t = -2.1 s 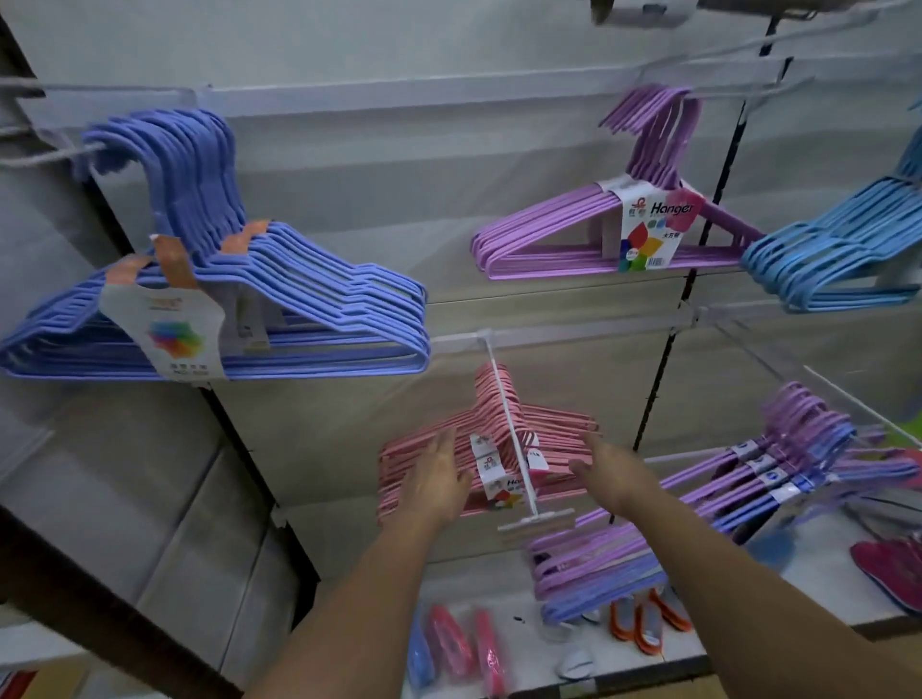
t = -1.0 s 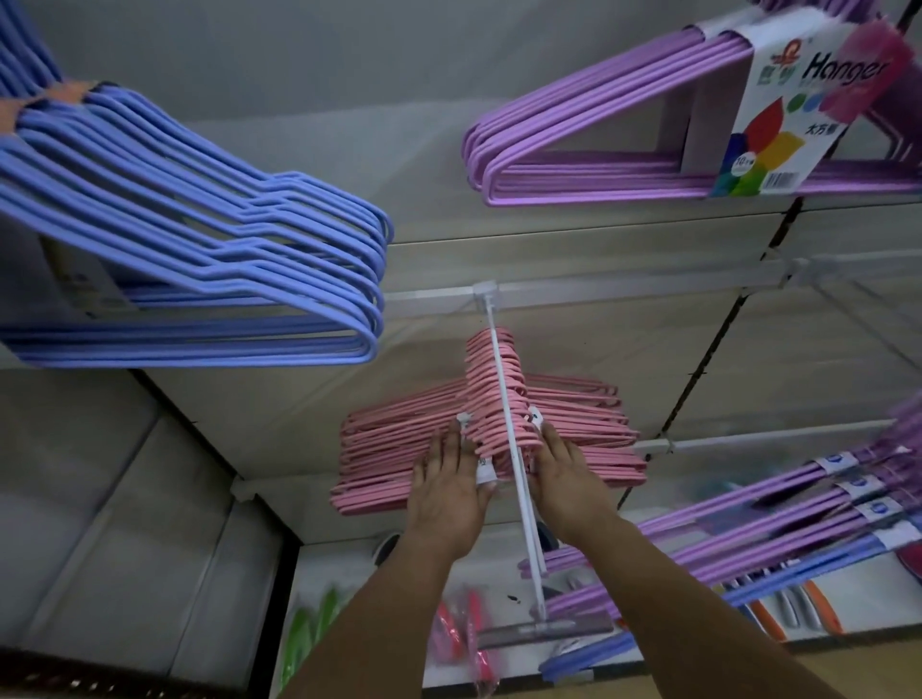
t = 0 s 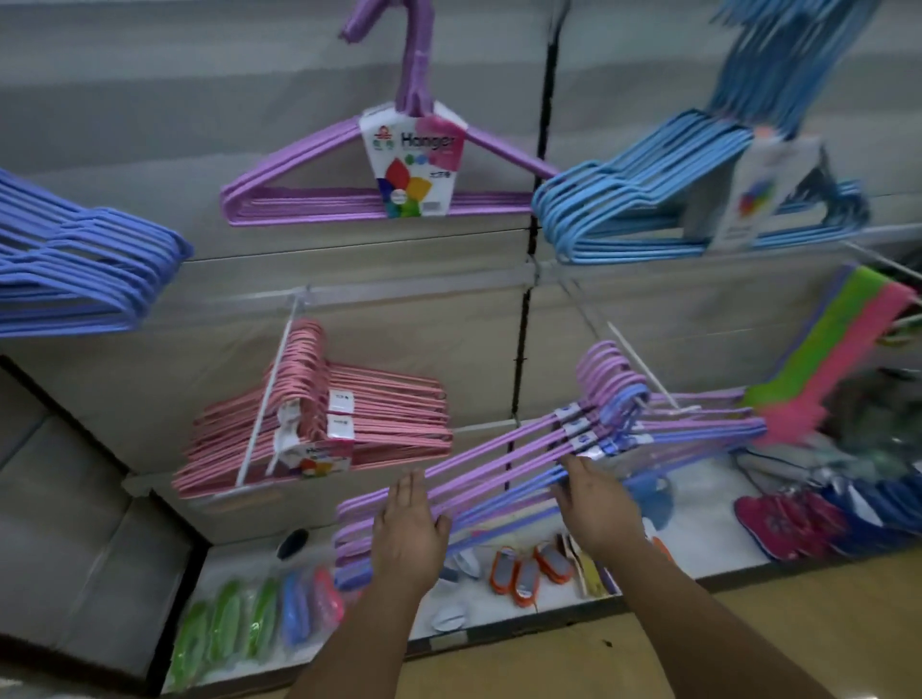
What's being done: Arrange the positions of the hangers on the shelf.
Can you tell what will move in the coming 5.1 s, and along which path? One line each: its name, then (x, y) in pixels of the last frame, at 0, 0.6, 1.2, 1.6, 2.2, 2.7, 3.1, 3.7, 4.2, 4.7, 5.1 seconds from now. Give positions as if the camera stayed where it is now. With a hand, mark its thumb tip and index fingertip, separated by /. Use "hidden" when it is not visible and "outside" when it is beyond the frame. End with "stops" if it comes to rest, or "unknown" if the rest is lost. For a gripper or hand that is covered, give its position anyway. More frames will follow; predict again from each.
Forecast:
bunch of long purple and blue hangers: (605, 440) (608, 442) (617, 442) (636, 449) (654, 457) (600, 436) (602, 445) (605, 471) (585, 458) (580, 432) (565, 404)
left hand: (444, 498)/(411, 458) (517, 497)/(483, 429) (493, 430)/(477, 422) (453, 386)/(432, 368) (435, 414)/(417, 411) (453, 418)/(443, 415) (530, 436)/(521, 374) (591, 466)/(573, 402) (576, 456)/(557, 398) (580, 440)/(559, 383) (572, 413)/(548, 366)
right hand: (554, 481)/(559, 463) (528, 464)/(531, 424) (527, 462)/(516, 425) (546, 441)/(531, 407) (552, 437)/(545, 405) (504, 434)/(494, 388) (538, 464)/(527, 419) (664, 463)/(673, 454) (628, 462)/(634, 401) (630, 428)/(631, 378) (614, 400)/(614, 356)

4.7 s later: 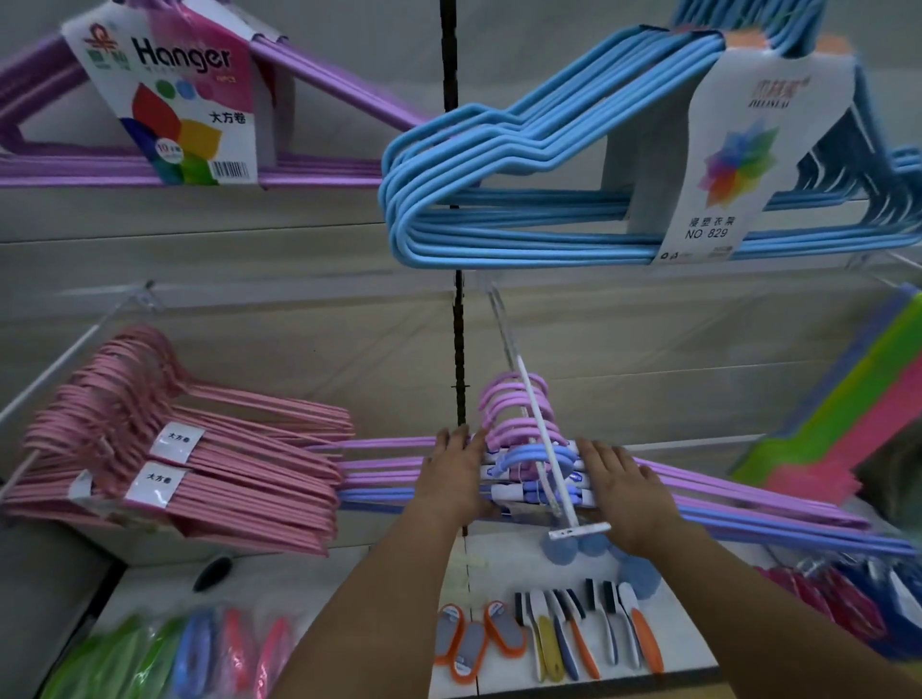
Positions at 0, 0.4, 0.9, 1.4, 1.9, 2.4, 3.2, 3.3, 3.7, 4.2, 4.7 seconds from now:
bunch of pink hangers: (137, 454) (137, 454) (137, 454) (141, 452) (149, 451) (151, 452) (156, 452) (162, 461) (169, 458) (150, 453) (139, 462)
bunch of long purple and blue hangers: (530, 483) (520, 440) (505, 404) (511, 426) (492, 420) (498, 411) stops
left hand: (500, 510)/(485, 426) (497, 469)/(478, 402) (487, 434)/(463, 369) (325, 443)/(307, 404) (308, 413)/(298, 377) (330, 430)/(302, 395) (282, 453)/(279, 435) (276, 473)/(280, 449) (42, 589)/(54, 569) (54, 393)/(71, 373) (108, 352)/(138, 342)
right hand: (567, 500)/(579, 428) (554, 456)/(563, 395) (542, 417)/(548, 368) (523, 488)/(542, 443) (390, 486)/(383, 435) (367, 427)/(365, 391) (297, 435)/(304, 412) (249, 423)/(252, 401) (168, 397)/(182, 381) (148, 382)/(157, 363) (152, 359)/(152, 377)

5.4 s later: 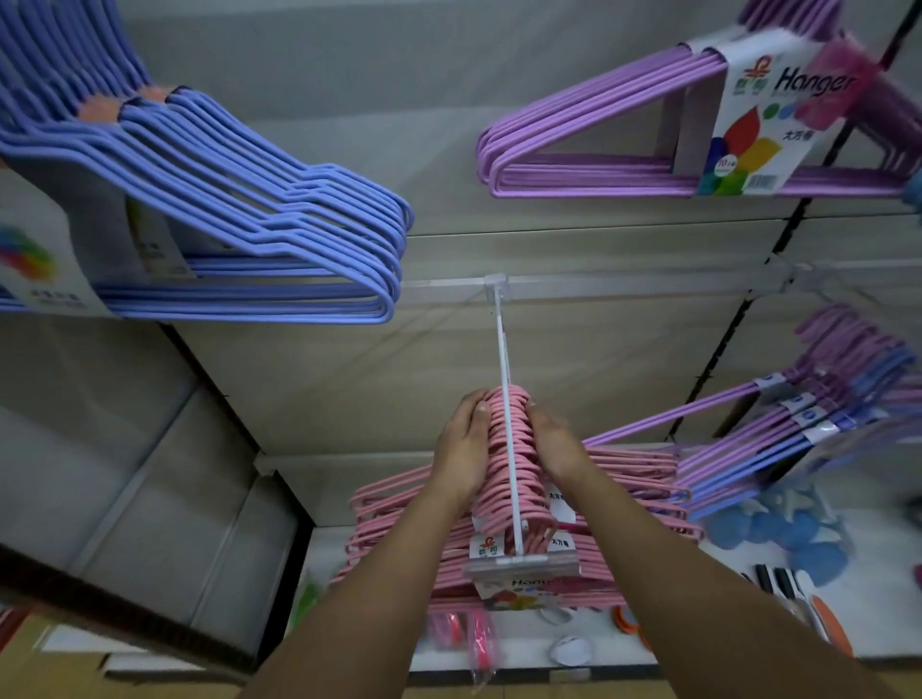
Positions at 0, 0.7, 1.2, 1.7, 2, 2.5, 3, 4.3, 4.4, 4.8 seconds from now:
bunch of pink hangers: (511, 516) (509, 523) (536, 541) (612, 554) (556, 516) (516, 514) (495, 528) (511, 494) stops
bunch of long purple and blue hangers: (821, 404) (821, 404) (821, 404) (834, 412) (825, 410) (812, 412) (818, 410) (816, 425) (816, 421) (807, 416)
left hand: (481, 404)/(493, 392) (466, 415)/(478, 406) (406, 565)/(414, 580) (731, 540)/(713, 525) (667, 459)/(657, 407) (647, 475)/(622, 436) (608, 497)/(588, 468) (848, 436)/(805, 387) (855, 437)/(813, 392) (842, 425)/(808, 375)
right hand: (530, 400)/(510, 415) (541, 427)/(521, 454) (690, 471)/(682, 455) (817, 500)/(783, 455) (777, 488)/(739, 442) (707, 470)/(684, 431) (725, 471)/(704, 433) (913, 468)/(904, 441) (910, 457)/(895, 436) (866, 441)/(859, 389)

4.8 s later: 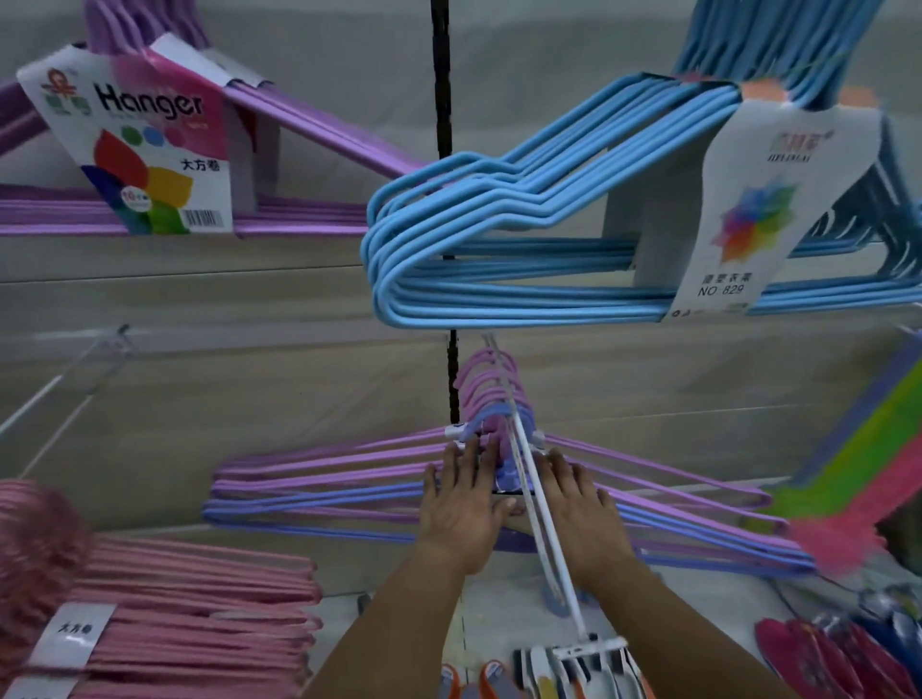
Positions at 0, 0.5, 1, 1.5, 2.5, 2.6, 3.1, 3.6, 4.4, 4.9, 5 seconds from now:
bunch of long purple and blue hangers: (504, 476) (495, 448) (495, 463) (513, 470) (513, 470) hidden hidden hidden hidden hidden hidden
left hand: (507, 488)/(479, 431) (488, 450)/(472, 398) (474, 442)/(449, 405) (433, 476)/(393, 433) unknown
right hand: (542, 505)/(540, 444) (542, 505)/(529, 447) (532, 498)/(540, 441) (625, 518)/(646, 437) unknown

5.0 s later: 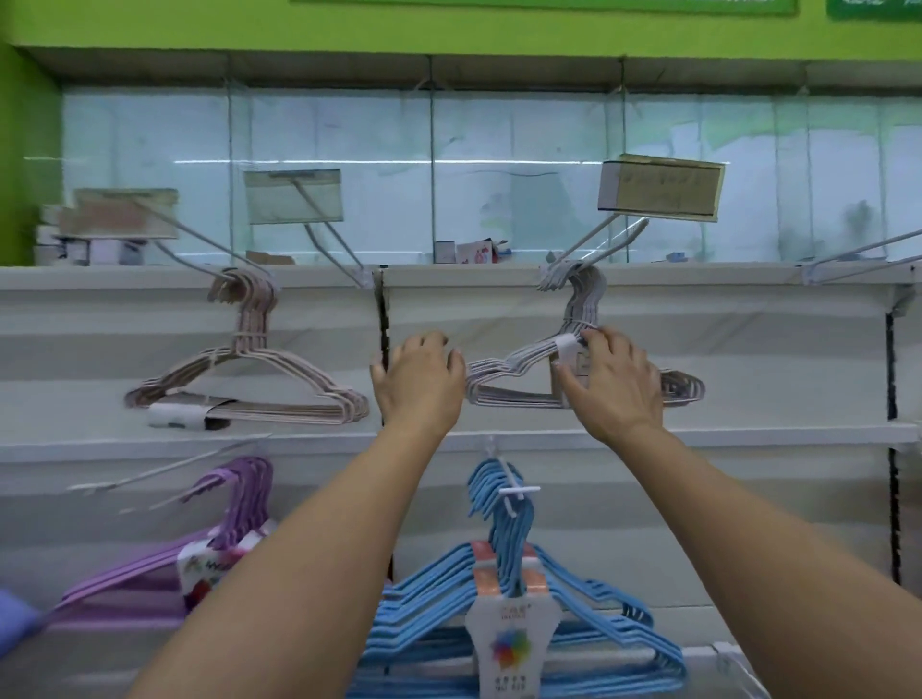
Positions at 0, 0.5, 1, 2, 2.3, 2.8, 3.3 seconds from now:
bunch of beige hangers: (248, 375) (248, 375) (249, 372) (273, 373) (266, 373) (262, 372) (255, 372)
left hand: (451, 344)/(443, 340) (239, 361)/(235, 364) (186, 352)/(181, 346) (223, 351)/(226, 362) (214, 350)/(213, 365) (208, 350)/(210, 362) (177, 365)/(185, 363)
right hand: (559, 357)/(584, 330) (381, 362)/(408, 337) (284, 367)/(318, 364) (298, 347)/(319, 364) (291, 348)/(310, 369) (281, 347)/(304, 377) (277, 373)/(310, 366)

